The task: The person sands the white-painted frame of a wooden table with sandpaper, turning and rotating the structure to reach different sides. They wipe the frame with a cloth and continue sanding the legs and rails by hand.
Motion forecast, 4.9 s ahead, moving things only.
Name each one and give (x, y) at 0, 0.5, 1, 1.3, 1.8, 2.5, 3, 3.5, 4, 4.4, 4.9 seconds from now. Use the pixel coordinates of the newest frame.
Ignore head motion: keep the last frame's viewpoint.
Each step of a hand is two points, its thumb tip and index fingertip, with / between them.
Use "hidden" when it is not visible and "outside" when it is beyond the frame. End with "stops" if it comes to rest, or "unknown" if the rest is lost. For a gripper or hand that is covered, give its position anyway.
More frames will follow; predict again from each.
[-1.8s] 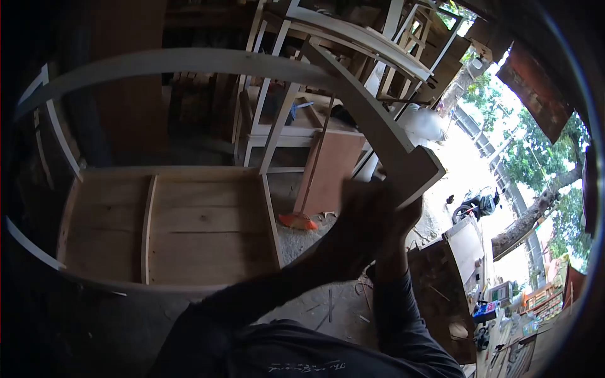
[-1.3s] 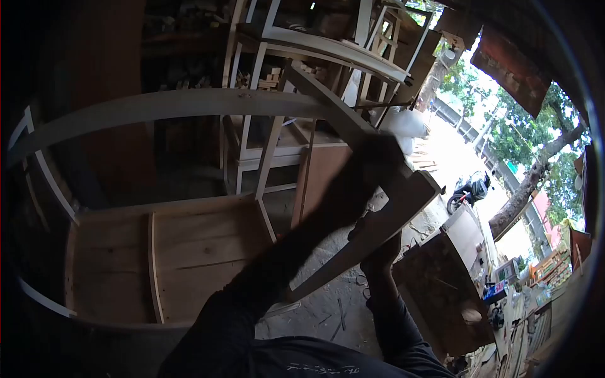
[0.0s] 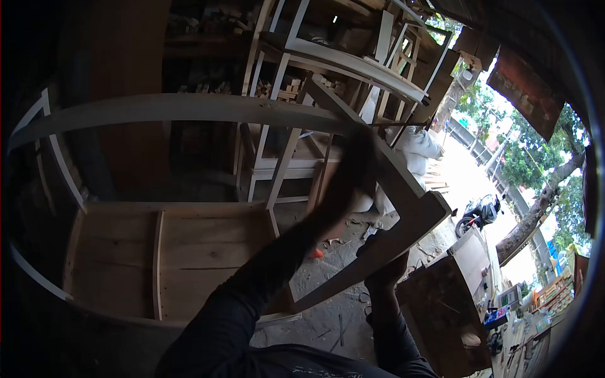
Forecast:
folded sheet of sandpaper: (364, 140) (368, 158) (351, 143) (396, 180) (359, 133) (397, 213) (380, 220) (319, 286) (316, 286) (332, 283) (355, 278)
left hand: (367, 165)/(367, 154) (362, 172)/(368, 157) (354, 175)/(366, 150) (398, 225)/(404, 191) (367, 177)/(373, 162) (389, 273)/(402, 243) (382, 267)/(370, 244) (324, 290)/(327, 284) (327, 290)/(323, 290) (416, 249)/(401, 230) (411, 254)/(387, 233)
right hand: (403, 244)/(386, 232) (406, 245)/(386, 234) (403, 246)/(384, 231) (399, 247)/(386, 233) (403, 244)/(382, 233) (387, 249)/(387, 237) (396, 246)/(380, 231) (394, 243)/(378, 229) (365, 251)/(357, 242) (342, 289)/(330, 279) (362, 289)/(344, 270)

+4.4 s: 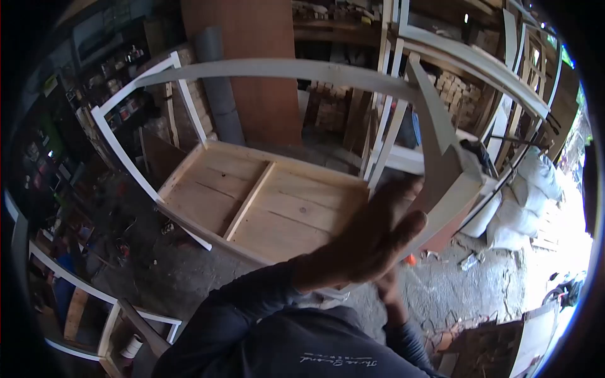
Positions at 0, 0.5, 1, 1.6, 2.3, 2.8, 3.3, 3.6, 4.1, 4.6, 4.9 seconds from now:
folded sheet of sandpaper: (370, 260) (389, 262) (381, 271) (359, 281) (393, 244) (378, 269) (365, 288) (388, 272) (361, 282) (356, 289) (361, 292)
left hand: (423, 219)/(417, 191) (431, 237)/(406, 194) (346, 312)/(339, 307) (388, 243)/(388, 242) (349, 237)/(346, 215) (393, 230)/(397, 234) (408, 250)/(404, 255) (412, 254)/(409, 253) (418, 251)/(411, 252) (415, 255)/(413, 259) (413, 255)/(411, 261)
right hand: (375, 271)/(373, 257) (390, 279)/(381, 247) (384, 287)/(371, 255) (360, 291)/(354, 276) (393, 272)/(382, 242) (358, 291)/(389, 274) (348, 296)/(370, 281) (363, 299)/(399, 270) (348, 296)/(362, 284) (352, 301)/(358, 290) (360, 296)/(361, 288)

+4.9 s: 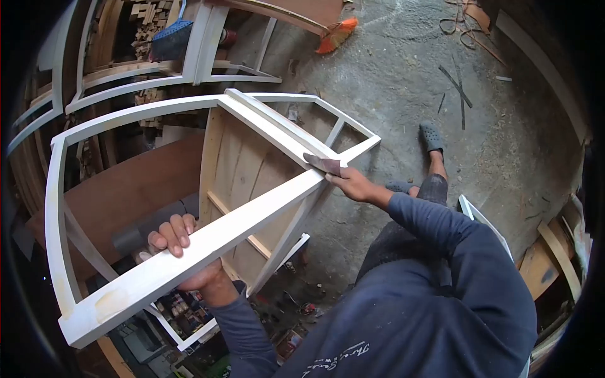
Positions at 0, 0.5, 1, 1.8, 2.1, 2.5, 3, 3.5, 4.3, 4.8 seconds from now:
folded sheet of sandpaper: (323, 164) (309, 144) (313, 165) (255, 200) (89, 324) (81, 320) (119, 297) (135, 272) (32, 238) (34, 221)
left hand: (147, 264)/(164, 247) (146, 264)/(161, 243) (145, 262)/(158, 239) (144, 274)/(150, 262) (139, 294)/(132, 276) (133, 300)/(125, 278) (137, 291)/(128, 266) (247, 225)/(234, 216) (106, 303)/(107, 304) (118, 309)/(121, 313)
right hand: (325, 173)/(321, 159) (311, 157)/(314, 163) (314, 206)/(305, 170) (286, 247)/(234, 213) (145, 356)/(86, 324) (137, 355)/(80, 321) (174, 329)/(114, 309) (192, 313)/(129, 284) (50, 251)/(41, 252) (56, 239)/(43, 238)

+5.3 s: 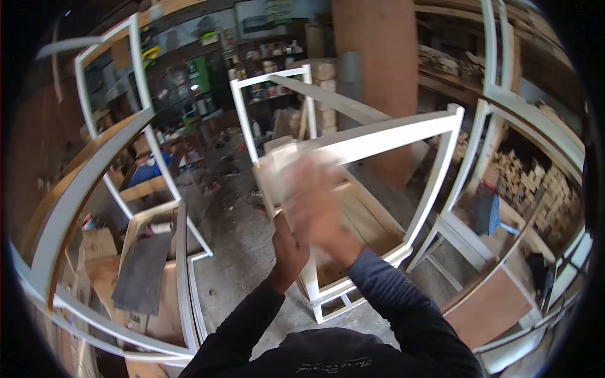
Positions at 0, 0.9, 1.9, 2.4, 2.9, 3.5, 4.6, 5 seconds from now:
folded sheet of sandpaper: (298, 170) (332, 157) (403, 137) (315, 146) (298, 202) (311, 244) (442, 123) (453, 171)
left hand: (303, 227)/(292, 219) (276, 200)/(277, 181) (311, 213)/(283, 213) (321, 270)/(299, 271) (285, 267)/(284, 259) (273, 219)/(277, 210) (427, 157)/(428, 141) (454, 123)/(436, 117)
right hand: (296, 205)/(298, 170) (346, 180)/(349, 147) (407, 156)/(411, 129) (323, 187)/(320, 153) (304, 234)/(307, 203) (310, 270)/(319, 237) (430, 142)/(438, 122) (433, 179)/(450, 164)

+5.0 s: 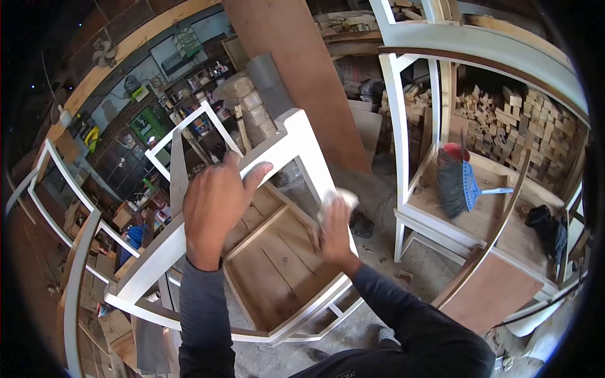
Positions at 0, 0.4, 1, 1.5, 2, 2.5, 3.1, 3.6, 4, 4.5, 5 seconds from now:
folded sheet of sandpaper: (340, 202) (322, 160) (358, 243) (365, 264) (348, 281) (357, 270) (359, 266) (328, 295) (361, 263) (337, 290) (308, 317)
left hand: (262, 167)/(233, 172) (265, 161)/(233, 169) (319, 160)/(316, 120) (357, 206)/(364, 189) (356, 215)/(340, 210) (356, 214)/(339, 210) (356, 211)/(340, 210) (310, 329)/(309, 325) (223, 362)/(224, 363) (262, 317)/(263, 314) (263, 318)/(264, 317)
right hand: (310, 226)/(328, 196) (310, 202)/(313, 171) (329, 253)/(348, 234) (338, 261)/(359, 257) (326, 278)/(351, 274) (331, 276)/(357, 268) (339, 275)/(360, 265) (311, 297)/(332, 291) (342, 270)/(360, 264) (317, 291)/(339, 287) (290, 316)/(312, 312)

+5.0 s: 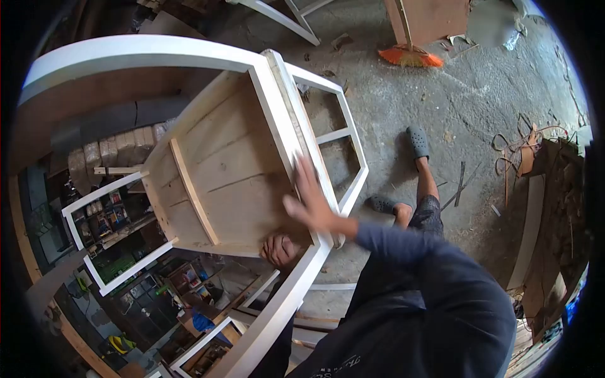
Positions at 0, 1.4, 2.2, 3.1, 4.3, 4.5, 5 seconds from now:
folded sheet of sandpaper: (301, 168) (252, 55) (342, 153) (75, 82) (222, 69) (91, 70) (81, 76)
left hand: (286, 238)/(286, 234) (282, 243)/(283, 243) (352, 205)/(330, 180) (114, 42)/(65, 73) (225, 49)/(206, 74) (116, 39)/(87, 83) (110, 34)/(83, 76)
right hand: (284, 199)/(296, 156) (240, 87)/(252, 51) (341, 148)/(326, 141) unknown

